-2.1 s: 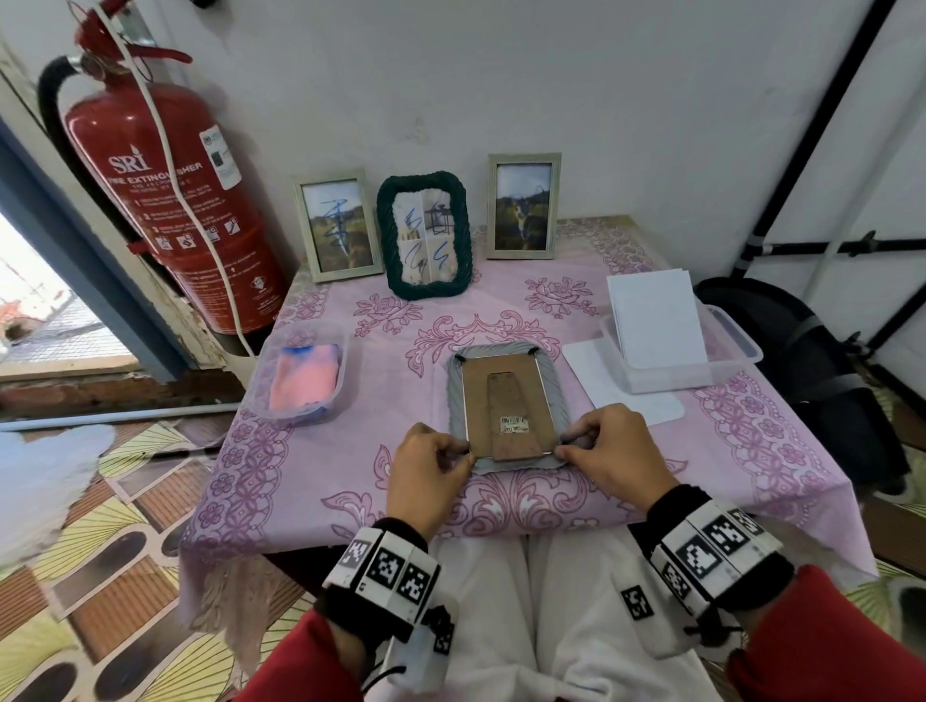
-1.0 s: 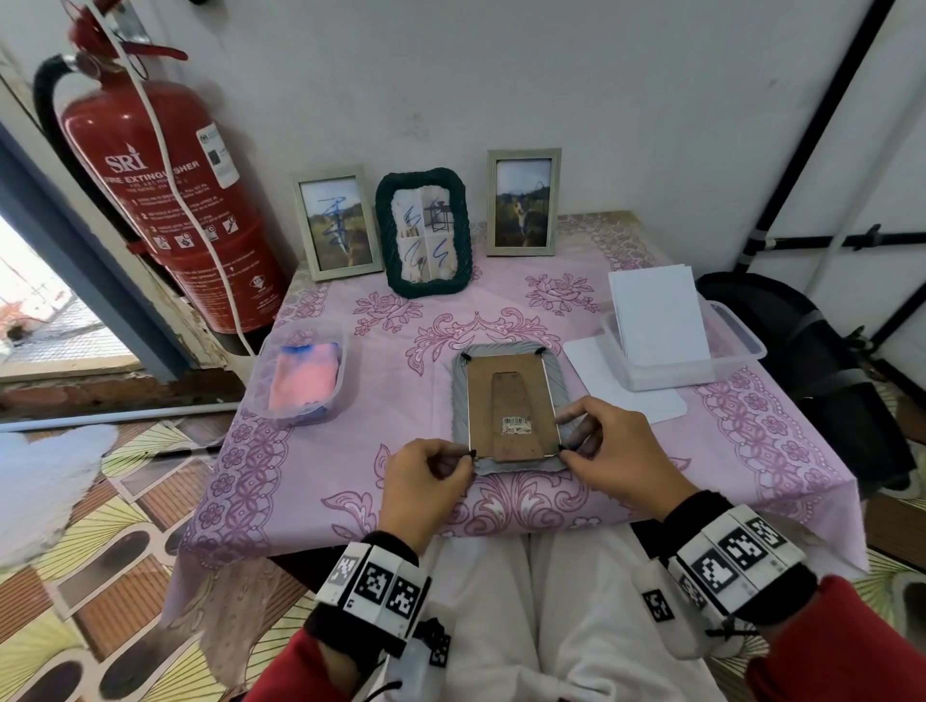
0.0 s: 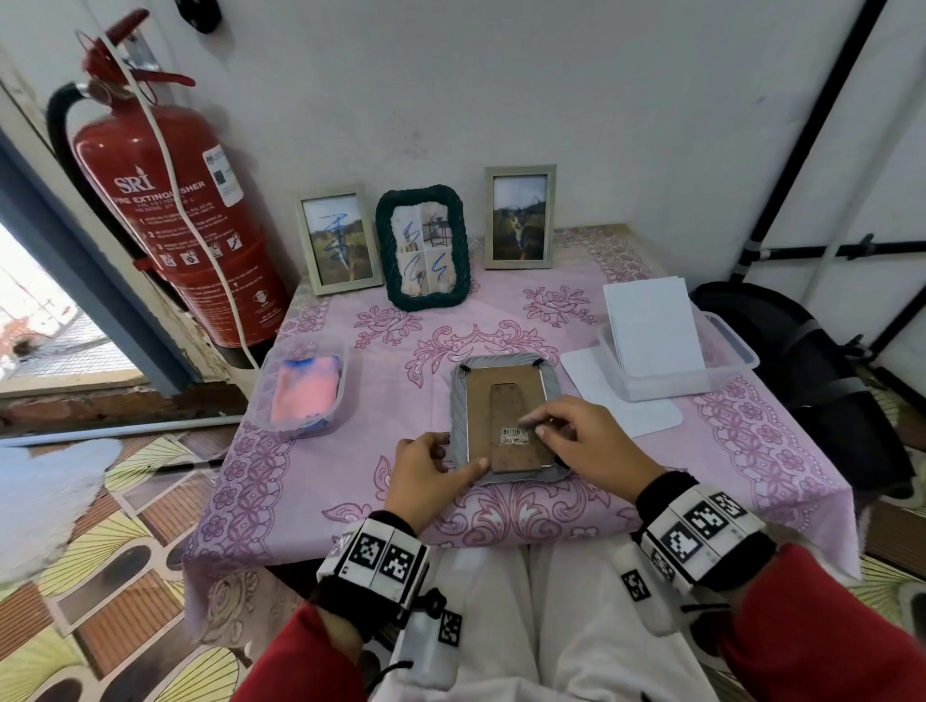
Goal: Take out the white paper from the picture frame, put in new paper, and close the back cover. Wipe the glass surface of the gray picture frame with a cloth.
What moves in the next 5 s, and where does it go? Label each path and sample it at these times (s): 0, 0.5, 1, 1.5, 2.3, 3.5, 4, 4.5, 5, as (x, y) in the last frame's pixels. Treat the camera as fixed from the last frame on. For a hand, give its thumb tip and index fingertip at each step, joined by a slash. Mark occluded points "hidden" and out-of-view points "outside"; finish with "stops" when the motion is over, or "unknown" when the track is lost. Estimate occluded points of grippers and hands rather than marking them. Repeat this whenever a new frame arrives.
gray picture frame: (506, 417) (512, 364) (517, 308) (511, 324) (480, 396) (482, 413) stops
pink and blue cloth: (305, 389) (305, 389) (305, 389) (305, 389) (305, 389) (314, 384) (310, 363) (435, 325) (477, 388)
left hand: (481, 459)/(449, 437) (498, 427)/(467, 387) (533, 399)/(516, 361) (461, 352)/(440, 312) (447, 405)/(427, 374) (328, 394)/(317, 370) (306, 375)/(307, 350) (432, 340)/(430, 309) (482, 410)/(478, 375)
right hand: (540, 425)/(519, 422) (498, 382)/(493, 355) (510, 314)/(526, 304) (566, 311)/(575, 296) (516, 418)/(530, 375) (522, 420)/(525, 382) stops

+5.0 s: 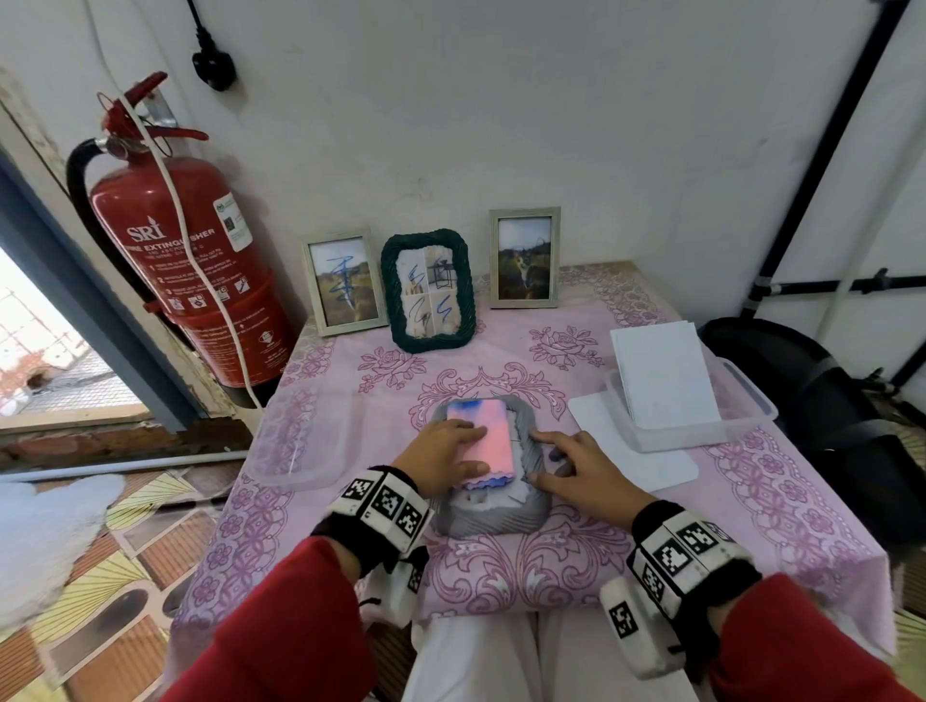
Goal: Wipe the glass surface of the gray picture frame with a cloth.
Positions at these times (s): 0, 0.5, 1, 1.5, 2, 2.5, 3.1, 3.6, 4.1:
pink and blue cloth: (482, 440) (469, 443) (460, 470) (480, 422) (494, 468) (469, 467) (484, 426) (495, 496) (489, 423)
left hand: (486, 461)/(483, 423) (458, 509)/(434, 422) (456, 515)/(436, 421) (459, 513)/(438, 423) (460, 517)/(438, 427) stops
right hand: (528, 473)/(530, 430) (465, 447)/(465, 410) (469, 473)/(461, 465) (492, 426)/(477, 429) (510, 481)/(493, 477) (485, 477)/(469, 467) (506, 430)/(481, 419) (517, 503)/(491, 500) (508, 424)/(487, 422)

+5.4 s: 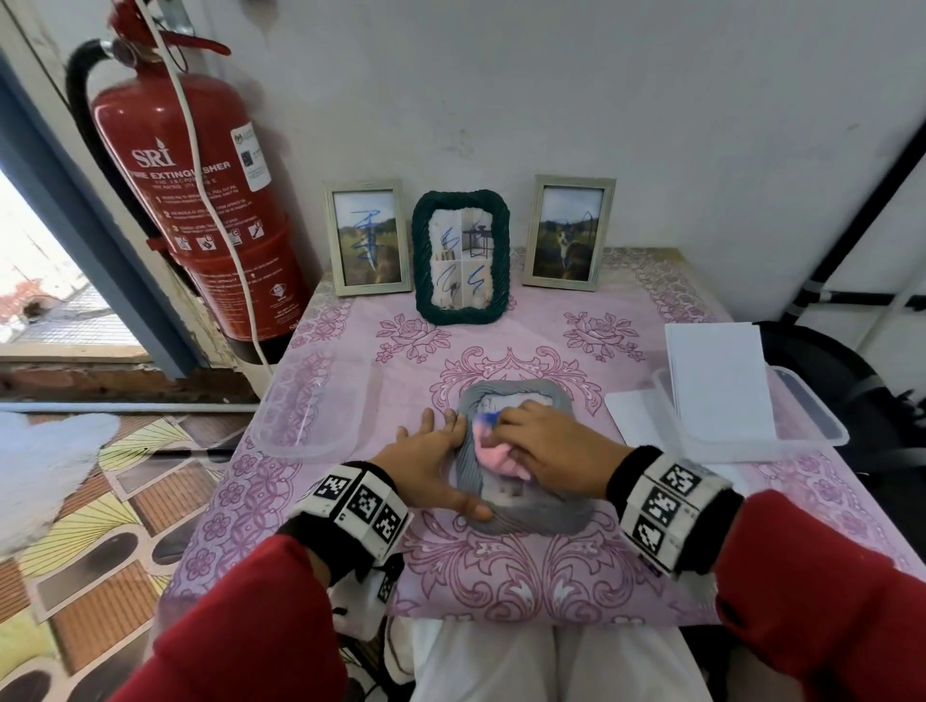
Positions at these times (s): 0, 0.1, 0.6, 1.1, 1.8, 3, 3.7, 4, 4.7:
pink and blue cloth: (496, 446) (495, 462) (520, 447) (526, 451) (536, 446) (524, 446) (524, 446) (528, 447) (489, 397)
left hand: (487, 514)/(463, 411) (486, 514)/(461, 411) (487, 513)/(463, 410) (486, 514)/(463, 410) (487, 512)/(461, 410) (489, 512)/(462, 408) (487, 422)/(469, 399) (525, 447)/(485, 441) (478, 398)/(461, 342)
right hand: (510, 456)/(486, 445) (509, 473)/(486, 462) (540, 456)/(517, 447) (533, 461)/(506, 437) (552, 424)/(559, 414) (588, 409)/(561, 398) (568, 463)/(561, 412) stops

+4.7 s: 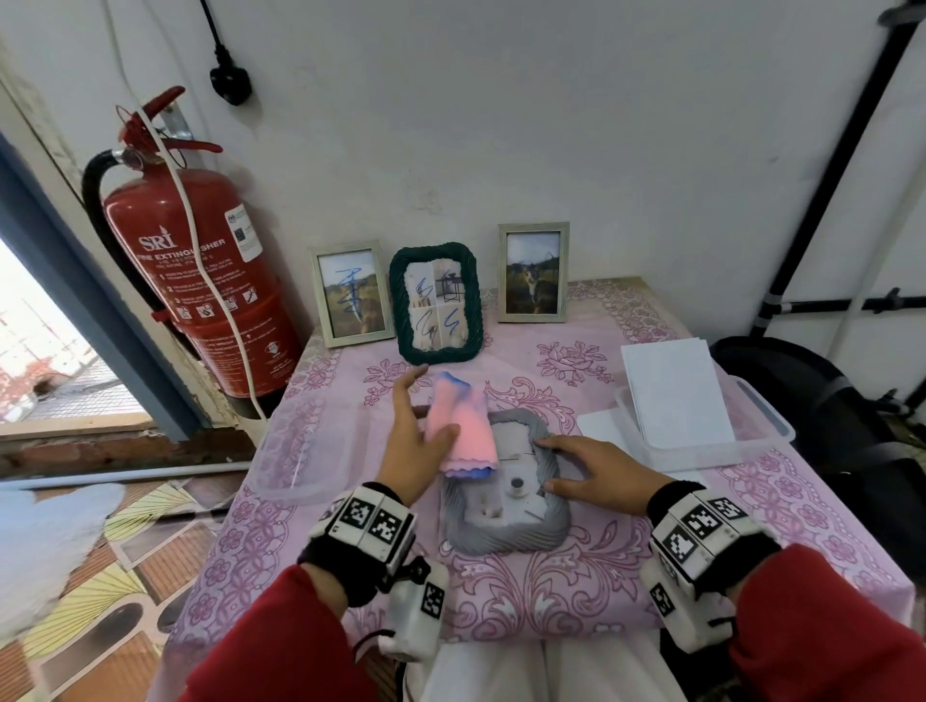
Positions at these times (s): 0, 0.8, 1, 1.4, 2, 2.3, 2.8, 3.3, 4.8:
gray picture frame: (505, 481) (505, 481) (505, 481) (505, 481) (505, 481) (503, 478) (508, 466) (556, 412) (661, 246)
pink and blue cloth: (462, 426) (299, 434) (313, 441) (318, 450) (315, 452) (313, 454) (313, 454) (313, 454) hidden
left hand: (453, 428)/(434, 378) (288, 436)/(289, 389) (301, 444)/(300, 401) (316, 440)/(314, 401) (361, 396)/(364, 376) (463, 448)/(443, 435) (480, 426)/(452, 420) (509, 371)/(499, 360) (613, 263)/(609, 225)
right hand: (545, 483)/(535, 435) (542, 481)/(534, 436) (544, 482)/(534, 436) (543, 481)/(534, 435) (544, 481)/(534, 436) (543, 482)/(535, 437) (544, 479)/(542, 419) (610, 397)/(629, 341) (702, 208)/(709, 192)

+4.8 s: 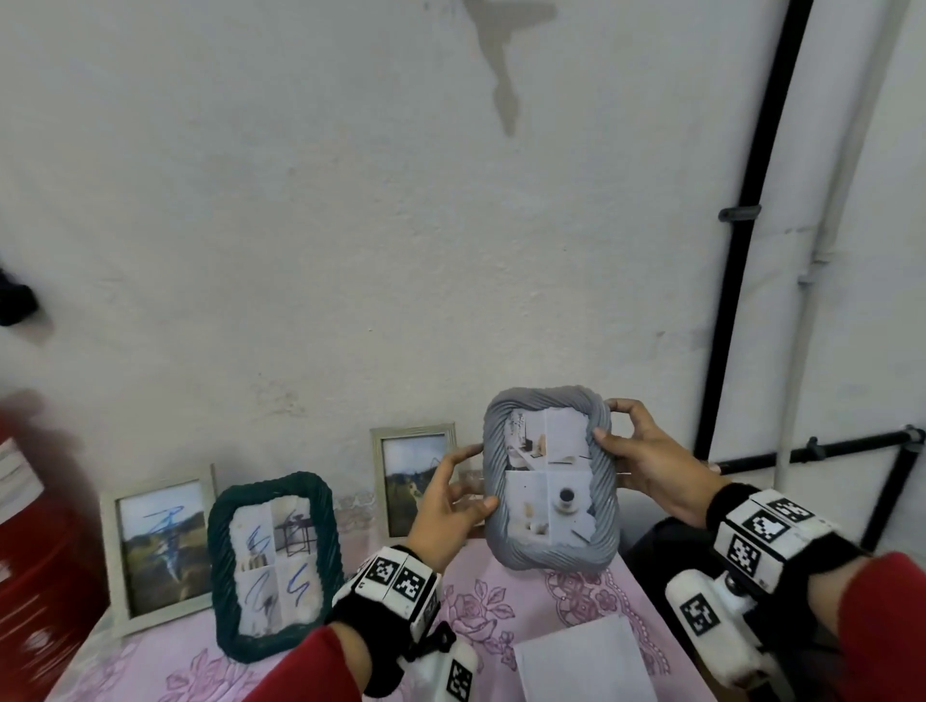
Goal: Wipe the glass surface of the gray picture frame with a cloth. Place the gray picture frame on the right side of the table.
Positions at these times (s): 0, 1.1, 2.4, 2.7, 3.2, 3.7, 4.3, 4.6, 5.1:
gray picture frame: (550, 478) (519, 520) (522, 538) stops
beige picture frame: (415, 482) (415, 482) (415, 482) (420, 486) (422, 486) (420, 487) (388, 461) (373, 560) outside
left hand: (496, 501)/(486, 449) (471, 539)/(467, 503) (437, 507)/(438, 480) (378, 440)/(385, 427) (376, 446)/(381, 415) (372, 455)/(369, 438) (302, 406)/(300, 387) (243, 494)/(249, 470) outside
right hand: (589, 429)/(593, 408) (552, 478)/(558, 460) (547, 452)/(553, 422) (458, 429)/(463, 406) (442, 441)/(440, 422) (443, 441)/(433, 427) (426, 386)/(435, 349) (420, 513)/(427, 482) outside

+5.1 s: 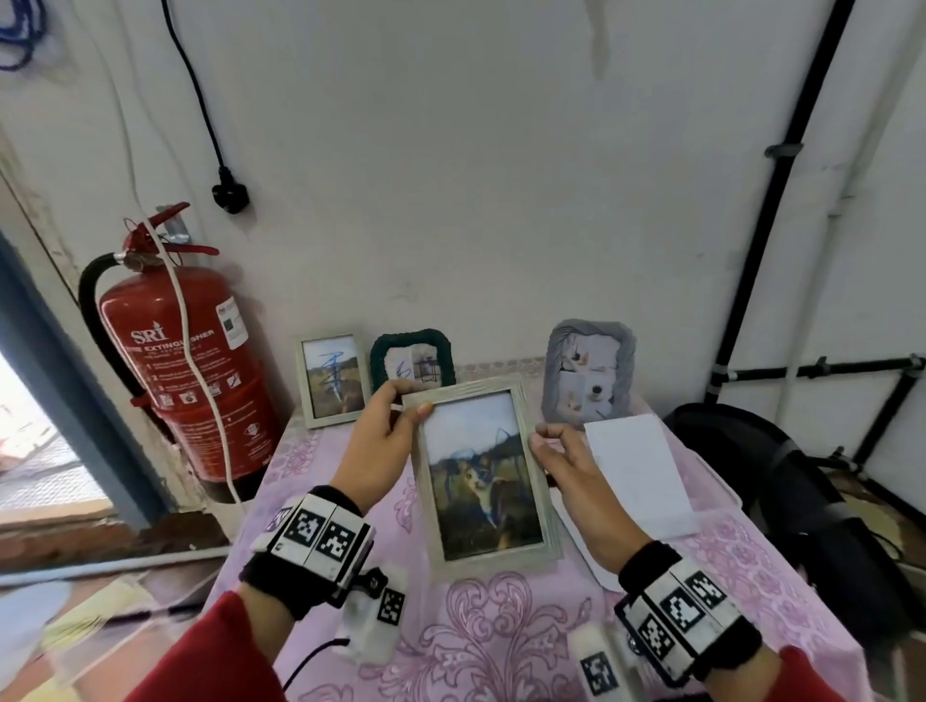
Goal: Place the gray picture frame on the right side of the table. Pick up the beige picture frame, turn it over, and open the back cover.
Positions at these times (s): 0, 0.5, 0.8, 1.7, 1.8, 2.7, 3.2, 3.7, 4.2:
beige picture frame: (482, 476) (497, 535) (507, 535) (494, 515) (489, 529) (481, 578) stops
left hand: (424, 399)/(426, 387) (441, 455)/(443, 438) (514, 519)/(515, 482) (464, 536)/(446, 483) (451, 546)/(435, 495) (444, 587)/(426, 552) (444, 574)/(421, 553) (429, 569)/(418, 558) (427, 569)/(417, 556)
right hand: (533, 437)/(524, 439) (544, 492)/(530, 483) (548, 506)/(540, 494) (542, 525)/(545, 491) (540, 543)/(538, 511) (519, 576)/(523, 537) (503, 563)/(513, 522) (508, 557)/(517, 529) (518, 549)/(518, 533)

